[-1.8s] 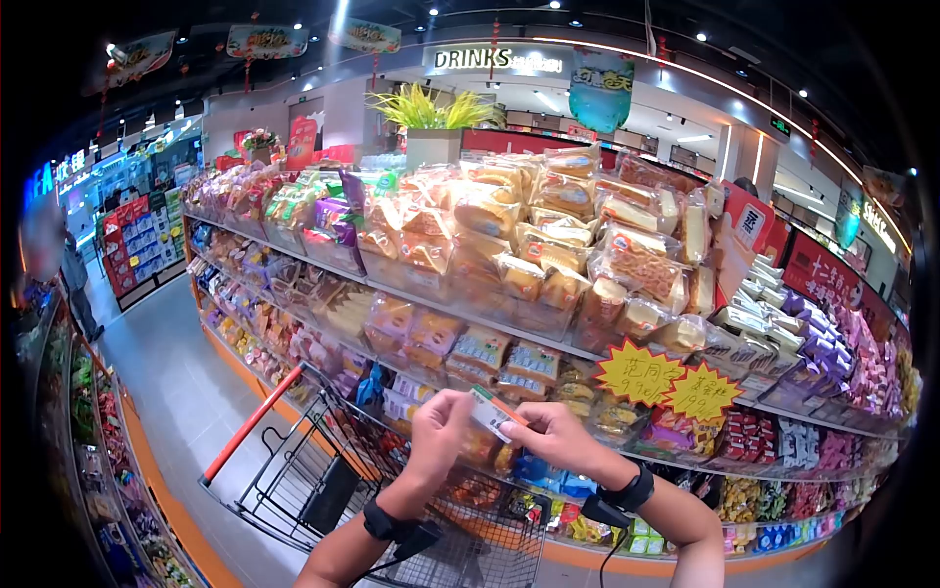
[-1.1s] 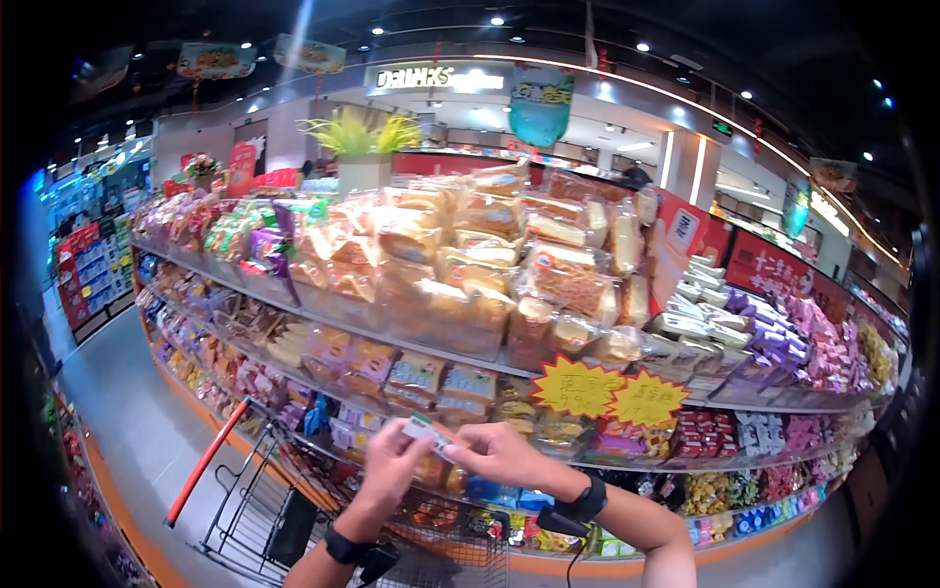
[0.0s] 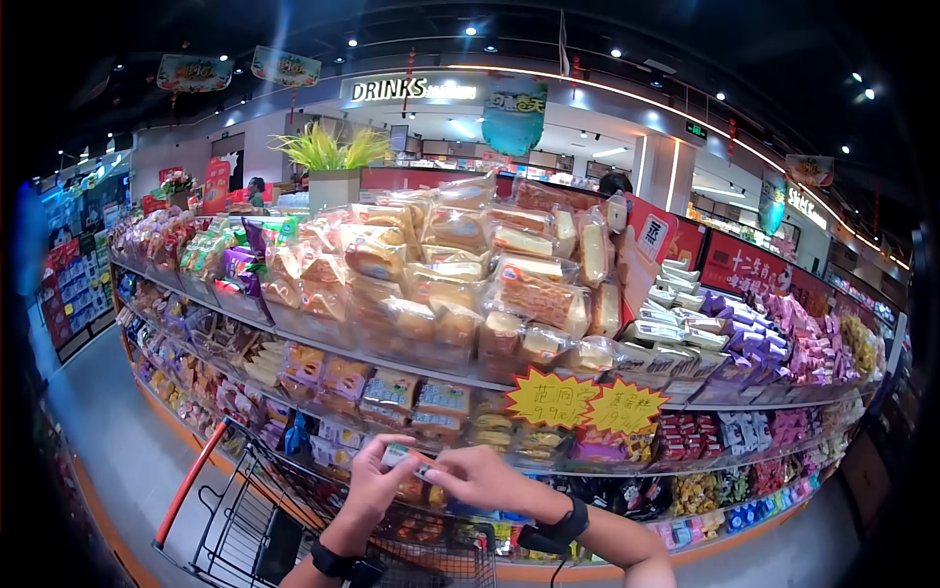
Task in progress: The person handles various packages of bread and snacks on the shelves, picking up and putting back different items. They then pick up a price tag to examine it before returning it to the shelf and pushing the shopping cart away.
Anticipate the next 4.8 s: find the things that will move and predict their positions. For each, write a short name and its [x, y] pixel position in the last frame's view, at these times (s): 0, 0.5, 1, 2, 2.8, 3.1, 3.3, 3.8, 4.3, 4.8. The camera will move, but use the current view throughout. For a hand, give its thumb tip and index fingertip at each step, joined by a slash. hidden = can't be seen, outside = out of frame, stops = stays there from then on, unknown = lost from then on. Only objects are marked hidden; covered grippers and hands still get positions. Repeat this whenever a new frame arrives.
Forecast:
small white price tag: [405, 459] [412, 451] [407, 449] [417, 351] [422, 351] [427, 351] [440, 352] [451, 355] stops
small white price tag: hidden hidden hidden hidden hidden hidden hidden [508, 437] [587, 496] [671, 493]
left hand: [411, 458]/[406, 438] [414, 461]/[403, 429] [426, 456]/[425, 435] [414, 362]/[416, 345] [412, 367]/[423, 336] [419, 369]/[429, 336] [427, 371]/[434, 337] [425, 378]/[436, 343] [433, 387]/[439, 346] [456, 393]/[443, 351]
right hand: [435, 474]/[442, 476] [432, 472]/[439, 474] [433, 468]/[439, 469] [457, 360]/[462, 358] [465, 361]/[466, 344] [459, 351]/[468, 349] [459, 352]/[471, 352] [500, 431]/[507, 430] [580, 493]/[585, 491] [667, 493]/[671, 488]

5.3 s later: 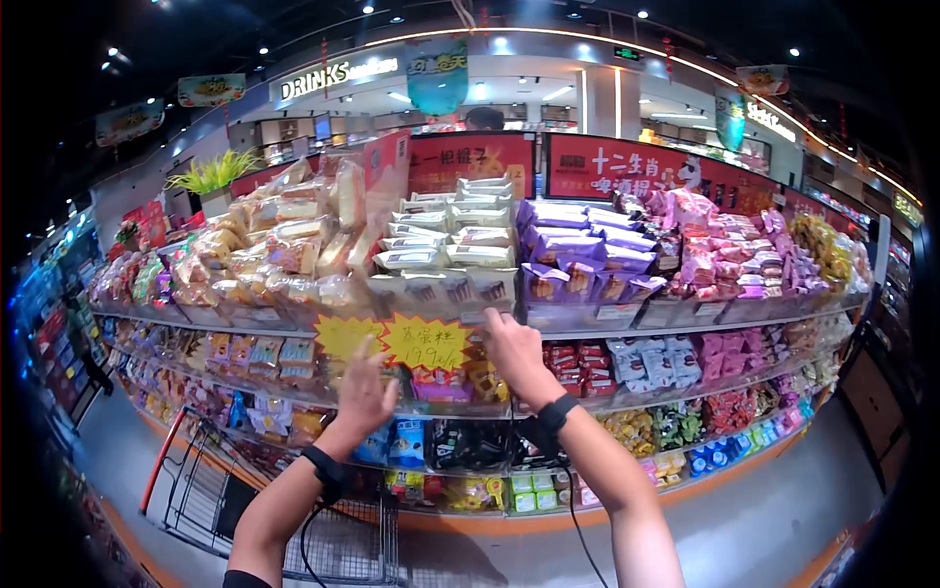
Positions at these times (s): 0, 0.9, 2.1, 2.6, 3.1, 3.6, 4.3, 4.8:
small white price tag: [496, 316] [487, 296] [485, 298] [484, 304] [485, 315] stops
white and green price tag: hidden hidden hidden hidden [480, 359] [483, 368] [485, 376] [482, 418]
left hand: [391, 382]/[381, 354] [466, 351]/[465, 317] [463, 320]/[467, 301] [460, 315]/[463, 297] [474, 355]/[467, 346] [461, 360]/[463, 356] [471, 370]/[470, 361] [468, 419]/[461, 402]
right hand: [486, 336]/[493, 320] [491, 314]/[492, 313] [505, 298]/[503, 292] [501, 308]/[500, 294] [492, 360]/[496, 352] [501, 358]/[499, 355] [498, 366]/[496, 364] [497, 419]/[498, 413]

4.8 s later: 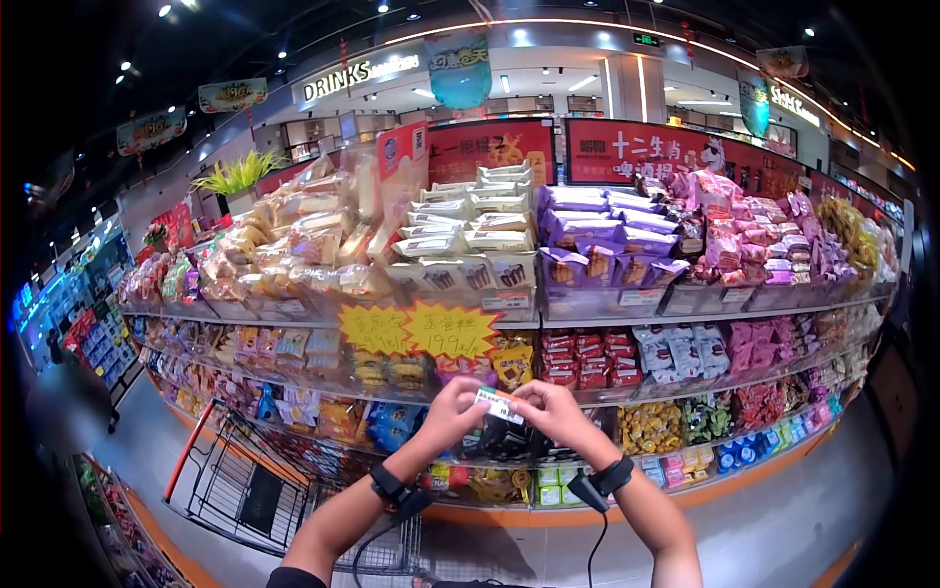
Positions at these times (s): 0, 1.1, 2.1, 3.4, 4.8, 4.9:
white and green price tag: [499, 406] [489, 518] [527, 498] [622, 515] [808, 282] [807, 281]
left hand: [486, 406]/[480, 389] [480, 517]/[475, 505] [525, 506]/[527, 492] [626, 513]/[628, 500] [803, 279]/[806, 273] [801, 279]/[805, 274]
right hand: [514, 406]/[516, 400] [503, 519]/[504, 513] [548, 503]/[547, 497] [638, 522]/[639, 516] [818, 282]/[817, 274] [817, 282]/[816, 274]

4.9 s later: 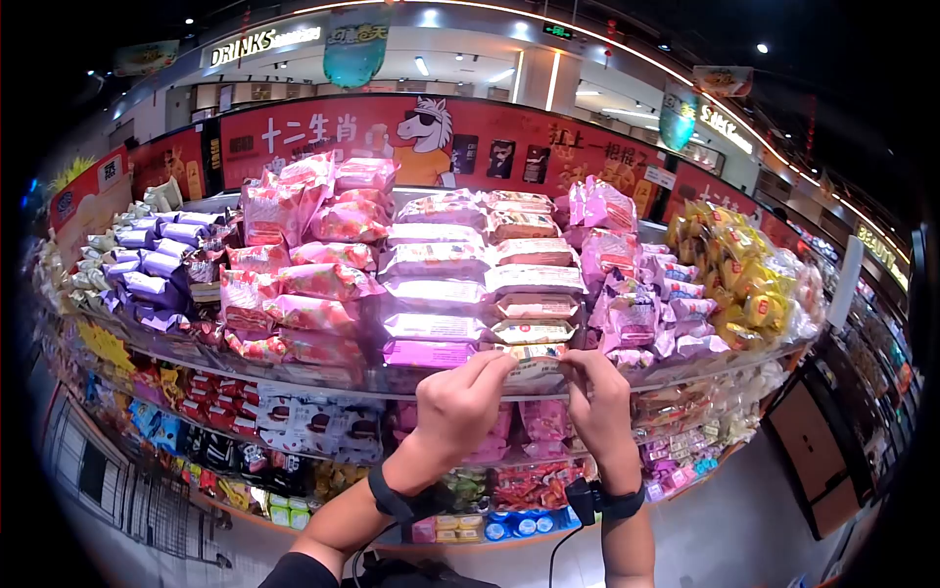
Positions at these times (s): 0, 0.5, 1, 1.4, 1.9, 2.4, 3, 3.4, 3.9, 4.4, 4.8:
white and green price tag: [536, 367] [541, 373] [538, 379] [537, 383] [538, 387] [515, 389] hidden hidden hidden hidden hidden
left hand: [499, 369]/[506, 361] [505, 369]/[519, 357] [501, 382]/[512, 367] [496, 391]/[509, 374] [510, 407]/[514, 375] [375, 478]/[361, 455] [132, 494]/[124, 483] [98, 467]/[94, 463] [86, 453]/[84, 446] [93, 432]/[92, 426] [92, 434]/[93, 428]
right hand: [571, 373]/[569, 359] [578, 380]/[575, 359] [568, 383]/[566, 365] [561, 386]/[562, 373] [557, 395]/[564, 373] [541, 394]/[555, 376] [175, 463]/[178, 452] [144, 429]/[149, 430] [106, 400]/[111, 400] [113, 436]/[115, 435] [115, 458]/[120, 462]

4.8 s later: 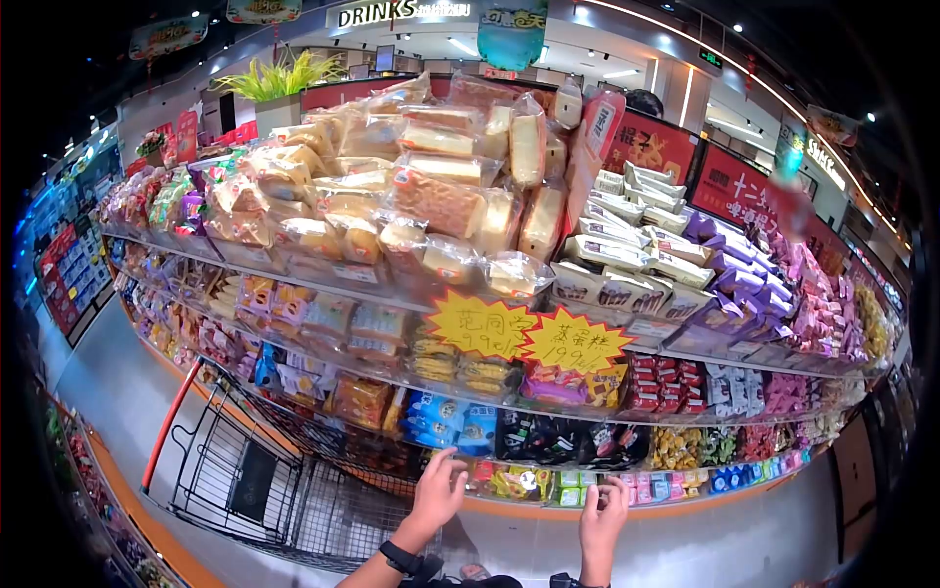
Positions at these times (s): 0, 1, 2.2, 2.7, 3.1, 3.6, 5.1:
left hand: [463, 474]/[461, 465] [598, 384]/[602, 336] [619, 407]/[619, 382] [568, 428]/[566, 402] [478, 468]/[462, 447] [437, 522]/[421, 497] [412, 560]/[402, 564]
right hand: [593, 489]/[597, 490] [655, 373]/[665, 350] [638, 386]/[647, 346] [627, 387]/[636, 384] [624, 381]/[652, 340] [630, 381]/[662, 330] [620, 366]/[652, 334]

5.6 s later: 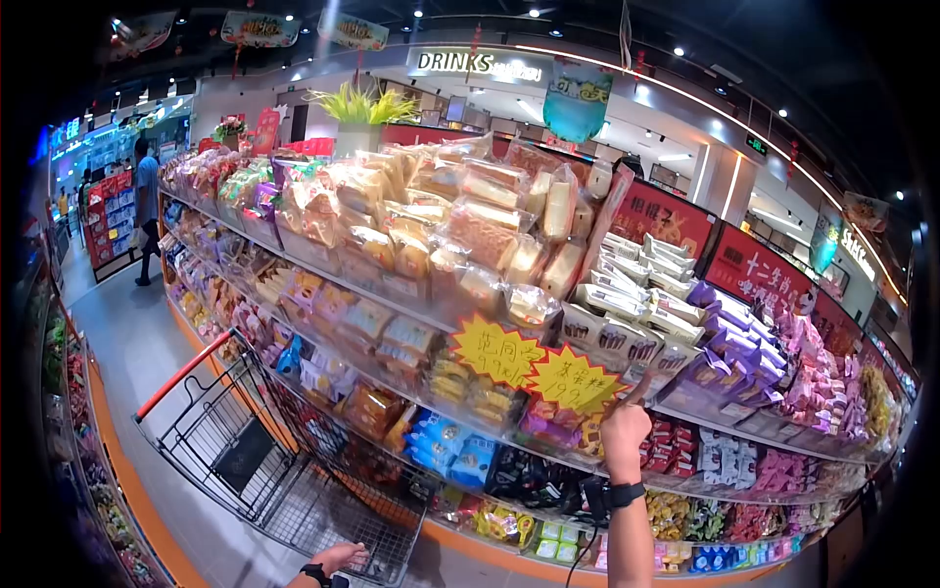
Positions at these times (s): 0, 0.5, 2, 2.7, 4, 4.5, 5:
left hand: [361, 546]/[366, 554] [360, 545]/[365, 552] [349, 541]/[355, 544] [352, 503]/[358, 504] [362, 504]/[363, 500] [406, 486]/[401, 474] [492, 431]/[492, 418]
right hand: [616, 412]/[643, 387] [616, 411]/[651, 379] [622, 403]/[653, 374] [611, 404]/[652, 376] [622, 404]/[650, 375] [604, 438]/[623, 418] [588, 456]/[590, 446]

